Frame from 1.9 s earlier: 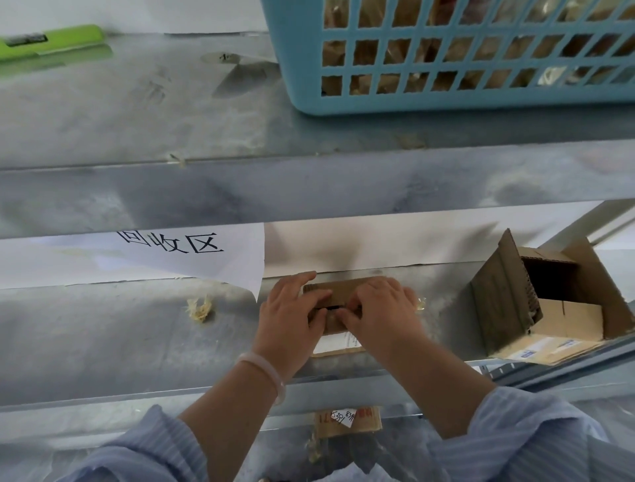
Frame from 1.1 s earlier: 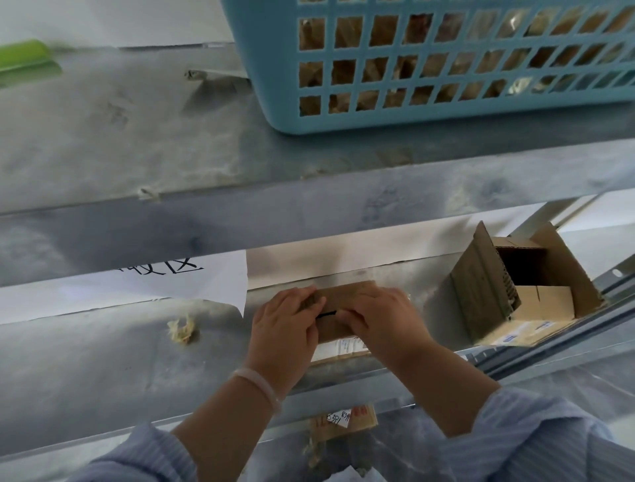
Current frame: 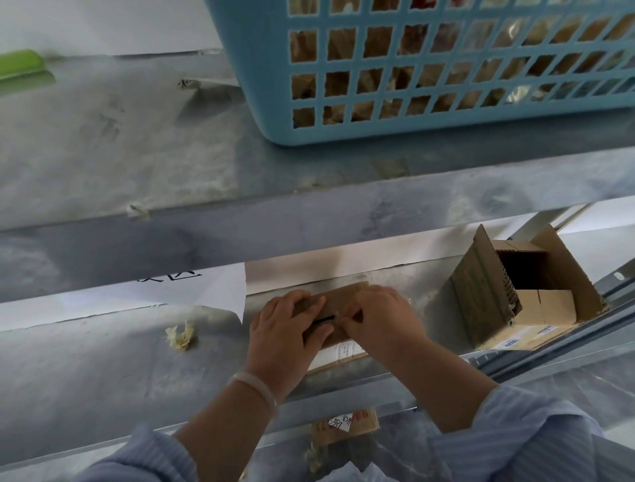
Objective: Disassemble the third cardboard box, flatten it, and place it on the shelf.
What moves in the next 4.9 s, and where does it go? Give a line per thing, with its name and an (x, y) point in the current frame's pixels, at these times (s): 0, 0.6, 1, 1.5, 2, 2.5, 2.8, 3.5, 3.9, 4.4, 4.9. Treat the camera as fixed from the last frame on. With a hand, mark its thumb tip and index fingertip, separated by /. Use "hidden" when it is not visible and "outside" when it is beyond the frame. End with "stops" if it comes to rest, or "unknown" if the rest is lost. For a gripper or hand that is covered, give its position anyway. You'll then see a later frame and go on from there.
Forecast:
small cardboard box with white label: (330, 326) (333, 325) (338, 324) (342, 322) (348, 323) (351, 329) (349, 333) (347, 333) stops
strip of clear yellowish packing tape: (339, 318) (348, 311) (366, 297) (366, 306) (379, 305) (373, 312) (371, 317) (371, 316) stops
left hand: (325, 323)/(320, 302) (329, 324)/(322, 299) (342, 328)/(331, 296) (349, 329)/(338, 291) (344, 326)/(335, 294) (362, 330)/(355, 295) (359, 337)/(354, 299) (359, 335)/(352, 299) (360, 328)/(351, 298) (357, 328)/(348, 299) (355, 320)/(345, 294)
right hand: (340, 309)/(345, 306) (350, 302)/(352, 302) (369, 291)/(373, 295) (363, 303)/(366, 296) (379, 299)/(383, 299) (370, 285)/(362, 292) (373, 300)/(369, 307) (378, 284)/(376, 290) (392, 296)/(390, 302) (376, 302)/(376, 305) (382, 303)/(378, 309)

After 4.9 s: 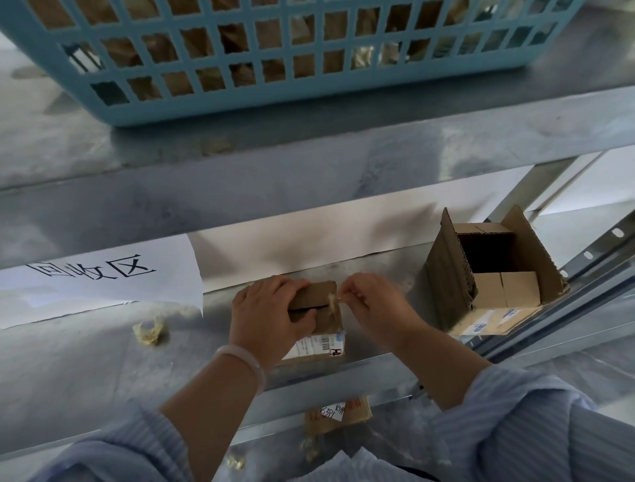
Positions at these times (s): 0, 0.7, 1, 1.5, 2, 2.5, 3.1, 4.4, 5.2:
strip of clear yellowish packing tape: (333, 301) (333, 306) (335, 300) (330, 302) (330, 289) (329, 284) (330, 283) (329, 276) (336, 270)
left hand: (312, 310)/(307, 284) (311, 310)/(306, 283) (311, 310)/(306, 284) (312, 308)/(306, 283) (309, 295)/(298, 267) (325, 310)/(291, 268) (324, 319)/(303, 269) (328, 312)/(303, 271) (328, 309)/(301, 271)
right hand: (343, 292)/(339, 298) (343, 310)/(342, 311) (354, 299)/(349, 298) (333, 301)/(329, 295) (328, 317)/(335, 303) (337, 302)/(345, 299) (348, 295)/(345, 293) (346, 278)/(345, 283) (345, 271)/(343, 278)

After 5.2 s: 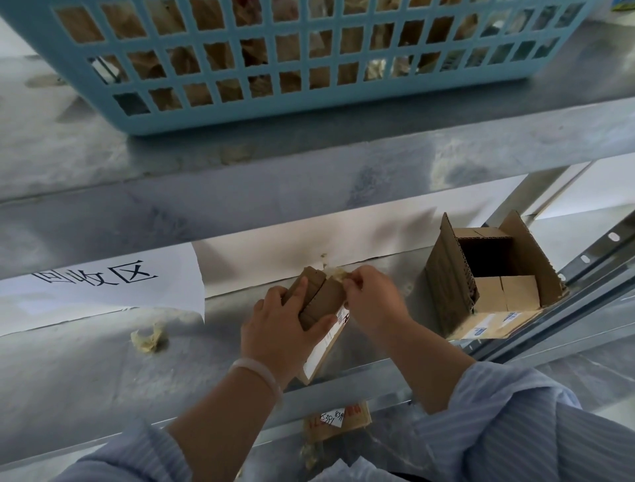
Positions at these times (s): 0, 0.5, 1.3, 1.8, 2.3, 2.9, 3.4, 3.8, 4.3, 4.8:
strip of clear yellowish packing tape: (337, 274) (346, 273) (343, 273) (341, 288) (344, 292) (353, 303) (351, 303) (353, 304) (349, 293) (351, 293)
left hand: (331, 314)/(303, 275) (321, 306)/(312, 285) (321, 298)/(324, 276) (321, 300)/(323, 277) (326, 301)/(324, 282) (337, 314)/(325, 282) stops
right hand: (346, 276)/(345, 283) (345, 277)/(348, 282) (349, 276)/(350, 273) (349, 296)/(345, 287) (349, 300)/(353, 296) (359, 302)/(363, 303) (348, 303)/(354, 300) (359, 307)/(359, 306) (360, 297)/(355, 288) (351, 296)/(344, 288)

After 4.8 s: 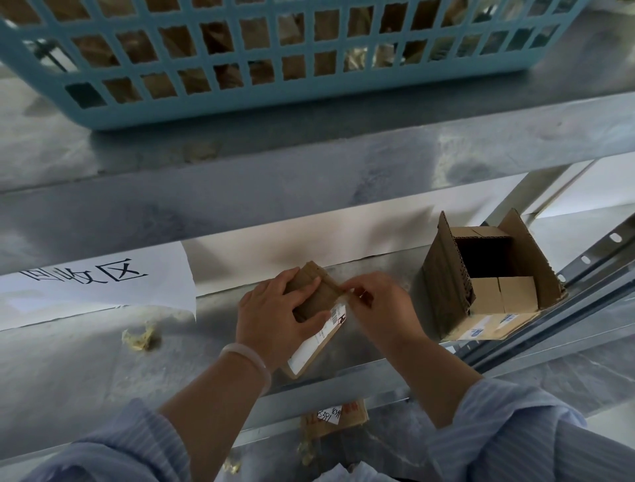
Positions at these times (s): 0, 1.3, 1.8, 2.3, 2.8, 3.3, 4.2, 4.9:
strip of clear yellowish packing tape: (345, 293) (342, 290) (339, 285) (346, 297) (346, 305) (339, 306) (372, 287) (371, 280)
left hand: (327, 312)/(316, 279) (324, 310)/(316, 278) (325, 310)/(317, 279) (325, 310)/(316, 278) (326, 310)/(316, 279) (327, 309)/(315, 278) (323, 317)/(319, 285) (314, 325)/(303, 277)
right hand: (345, 296)/(338, 287) (348, 288)/(357, 286) (328, 291)/(334, 279) (353, 290)/(349, 288) (350, 295)/(345, 296) (340, 306)/(347, 305) (370, 282)/(378, 282) (376, 272)/(370, 265)

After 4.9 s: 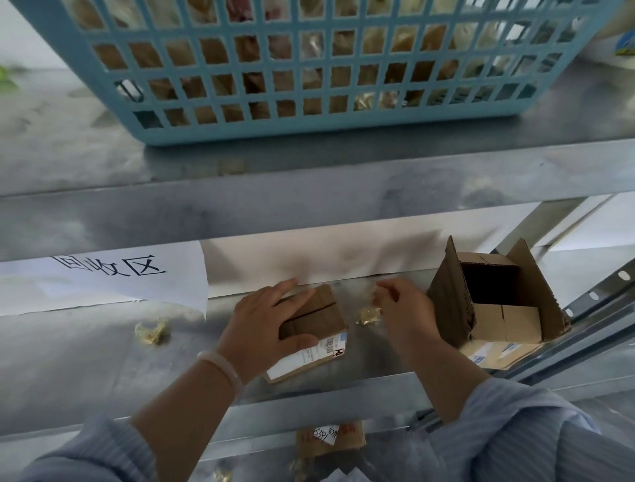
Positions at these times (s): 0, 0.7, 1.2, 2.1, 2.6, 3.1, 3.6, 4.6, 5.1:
small cardboard box with white label: (306, 331) (296, 334) (280, 336) (283, 324) (279, 328) (293, 335) (296, 334) (279, 359) (277, 362)
strip of clear yellowish packing tape: (376, 297) (354, 291) stops
left hand: (316, 334)/(310, 287) (263, 327)/(259, 308) (236, 303)/(239, 321) (266, 323)/(248, 293) (212, 346)/(234, 332) (259, 347)/(247, 318) (271, 324)/(262, 294) (276, 376)/(268, 331) (278, 370)/(265, 346)
right hand: (381, 289)/(375, 282) (336, 311)/(331, 310) (319, 316)/(300, 322) (299, 321)/(318, 286) (344, 309)/(325, 307) (316, 336)/(326, 321) (336, 337)/(335, 319) (311, 355)/(329, 315) (284, 363)/(295, 335)

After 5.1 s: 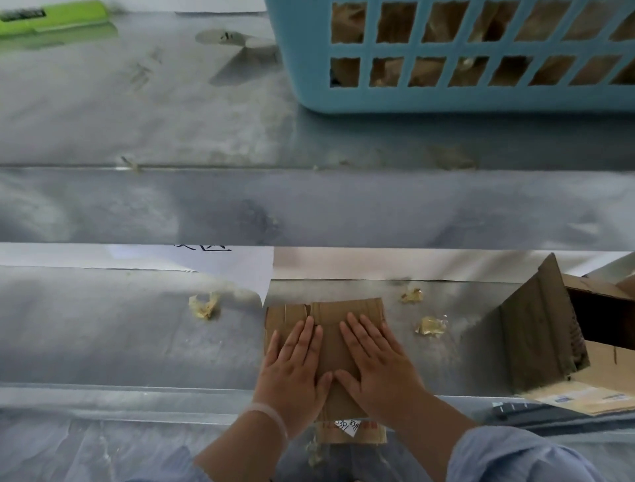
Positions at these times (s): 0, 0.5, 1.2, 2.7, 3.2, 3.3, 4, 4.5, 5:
small cardboard box with white label: (327, 358) (328, 358) (325, 359) (322, 363) (318, 358) (310, 354) (194, 396) outside outside
left hand: (329, 368)/(315, 339) (326, 361)/(302, 334) (320, 363)/(309, 333) (283, 365)/(266, 317) (278, 359)/(246, 320) (270, 359)/(237, 315) (135, 428)/(125, 394) outside outside
right hand: (337, 362)/(347, 332) (340, 365)/(361, 328) (332, 353)/(338, 320) (356, 358)/(395, 320) (356, 355)/(388, 324) (349, 353)/(378, 320) (238, 382)/(264, 331) outside outside

